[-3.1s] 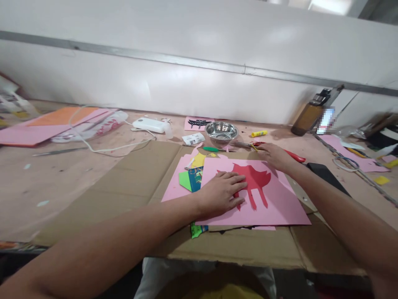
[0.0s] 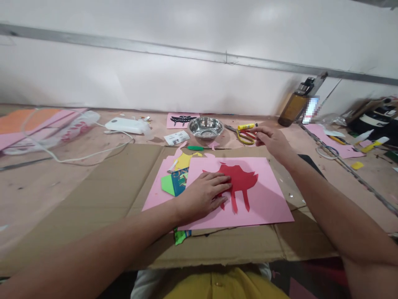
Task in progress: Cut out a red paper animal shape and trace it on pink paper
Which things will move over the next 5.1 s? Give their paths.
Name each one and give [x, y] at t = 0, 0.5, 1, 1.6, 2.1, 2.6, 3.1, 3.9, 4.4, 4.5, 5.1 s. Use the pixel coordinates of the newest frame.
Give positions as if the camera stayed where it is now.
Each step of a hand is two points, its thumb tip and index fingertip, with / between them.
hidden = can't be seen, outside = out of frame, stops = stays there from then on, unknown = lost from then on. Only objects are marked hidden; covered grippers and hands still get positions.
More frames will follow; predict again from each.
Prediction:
black pencil: [251, 131] [260, 142] [251, 150] [251, 150] [249, 153] [249, 154] [246, 155] [248, 156] [258, 150] [256, 152] [245, 159]
left hand: [227, 198]/[233, 188] [229, 197]/[230, 190] [229, 195]/[230, 186] [222, 191]/[227, 187] [223, 191]/[227, 189] [223, 191]/[224, 190] [221, 190]/[224, 189] [227, 185]/[225, 186] [237, 192]/[234, 183] [235, 190]/[233, 183] [233, 190]/[233, 184]
right hand: [257, 136]/[248, 134] [262, 140]/[255, 142] [249, 148]/[245, 150] [253, 148]/[247, 150] [248, 151]/[244, 153] [248, 153]/[244, 153] [244, 155]/[239, 155] [245, 155]/[243, 156] [254, 149]/[252, 150] [254, 149]/[251, 153] [239, 160]/[240, 163]

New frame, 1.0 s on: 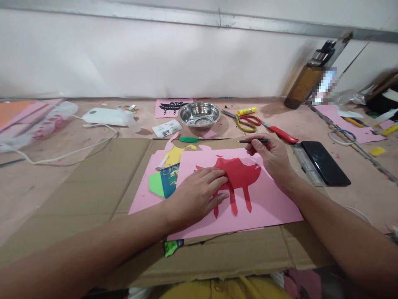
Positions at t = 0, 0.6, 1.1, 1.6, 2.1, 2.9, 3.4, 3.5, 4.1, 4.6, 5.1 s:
black pencil: [254, 141] [255, 142] [252, 145] [252, 146] [248, 147] [251, 149] [263, 141] [261, 143] [247, 153] [237, 143] [236, 148]
left hand: [228, 196]/[230, 183] [220, 191]/[226, 185] [221, 191]/[226, 187] [221, 190]/[223, 189] [219, 190]/[223, 188] [226, 182]/[224, 184] [238, 190]/[234, 179] [236, 188]/[234, 180] [233, 188]/[233, 180] [221, 179]/[226, 177] [226, 183]/[228, 177]
right hand: [252, 139]/[246, 142] [257, 139]/[249, 142] [251, 143]/[246, 145] [250, 146]/[245, 146] [246, 148]/[240, 148] [247, 149]/[244, 148] [259, 140]/[256, 141] [258, 141]/[254, 145] [240, 154]/[241, 157] [230, 142]/[233, 147] [232, 147]/[232, 152]

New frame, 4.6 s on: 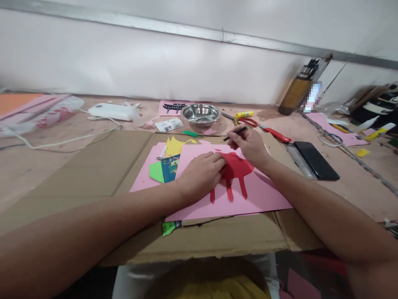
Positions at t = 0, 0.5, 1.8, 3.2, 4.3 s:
black pencil: [235, 135] [234, 141] [231, 145] stops
right hand: [229, 133]/[231, 138] [230, 140]/[231, 144] [227, 145]/[227, 149] stops

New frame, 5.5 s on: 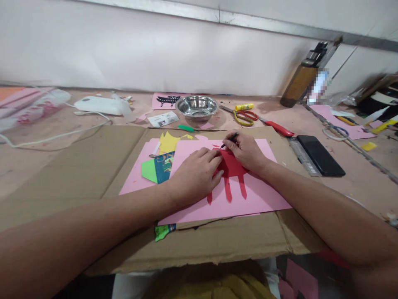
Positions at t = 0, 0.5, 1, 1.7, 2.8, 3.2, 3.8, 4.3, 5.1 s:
right hand: [226, 141]/[226, 145] [227, 141]/[227, 144] [225, 140]/[225, 144] [226, 141]/[226, 144] [228, 141]/[228, 144] [229, 141]/[229, 144] [231, 140]/[232, 144] stops

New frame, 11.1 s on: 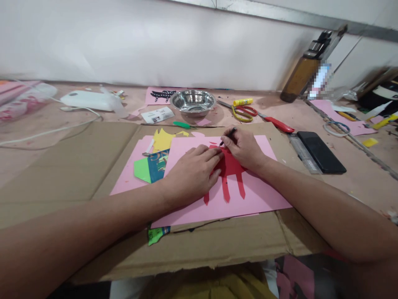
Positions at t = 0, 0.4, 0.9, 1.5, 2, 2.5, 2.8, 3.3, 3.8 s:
black pencil: [228, 137] [228, 137] [227, 137] [226, 137] [226, 137] [225, 137] [225, 137] [227, 136] [239, 130]
right hand: [224, 137]/[224, 142] [224, 137]/[224, 142] [223, 138]/[223, 142] [222, 137]/[223, 142] [221, 138]/[222, 141] [221, 137]/[222, 141] [221, 137]/[222, 141] [222, 137]/[223, 141] [233, 129]/[234, 134]

